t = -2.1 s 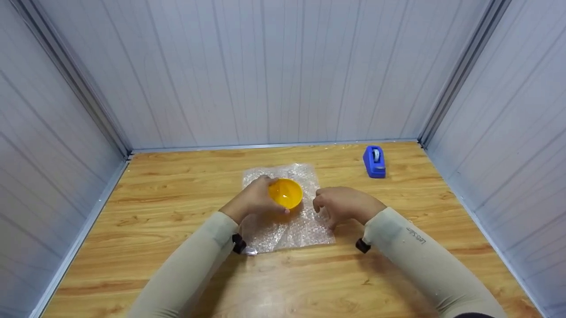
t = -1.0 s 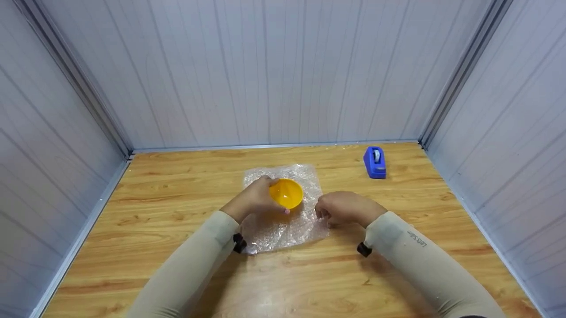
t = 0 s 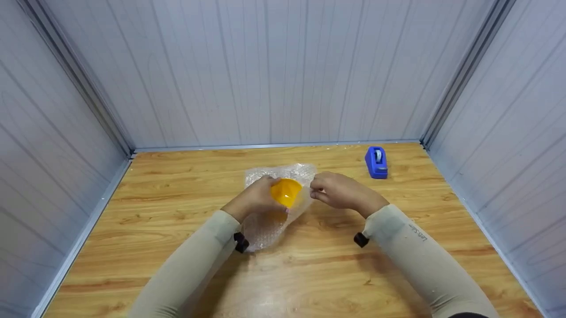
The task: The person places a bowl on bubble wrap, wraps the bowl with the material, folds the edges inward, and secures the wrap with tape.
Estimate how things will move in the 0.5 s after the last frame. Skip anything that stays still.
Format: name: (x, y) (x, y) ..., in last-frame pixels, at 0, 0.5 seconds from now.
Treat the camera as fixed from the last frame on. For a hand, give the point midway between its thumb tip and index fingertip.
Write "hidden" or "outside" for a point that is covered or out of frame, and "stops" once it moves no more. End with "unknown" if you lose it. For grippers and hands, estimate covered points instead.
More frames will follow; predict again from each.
left hand: (282, 193) (279, 175)
right hand: (310, 195) (297, 186)

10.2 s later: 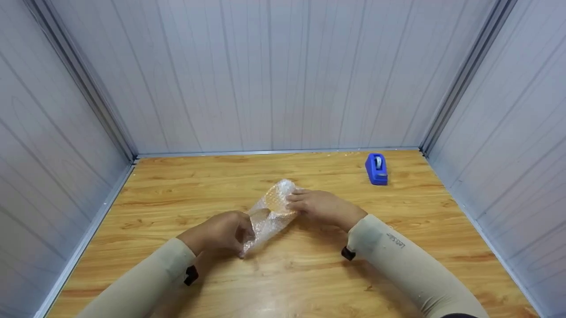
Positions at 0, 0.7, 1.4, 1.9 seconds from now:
clear bubble wrap sheet: (272, 214) (275, 211) (280, 203) (283, 203)
left hand: (246, 247) (243, 233) (261, 203) (275, 190)

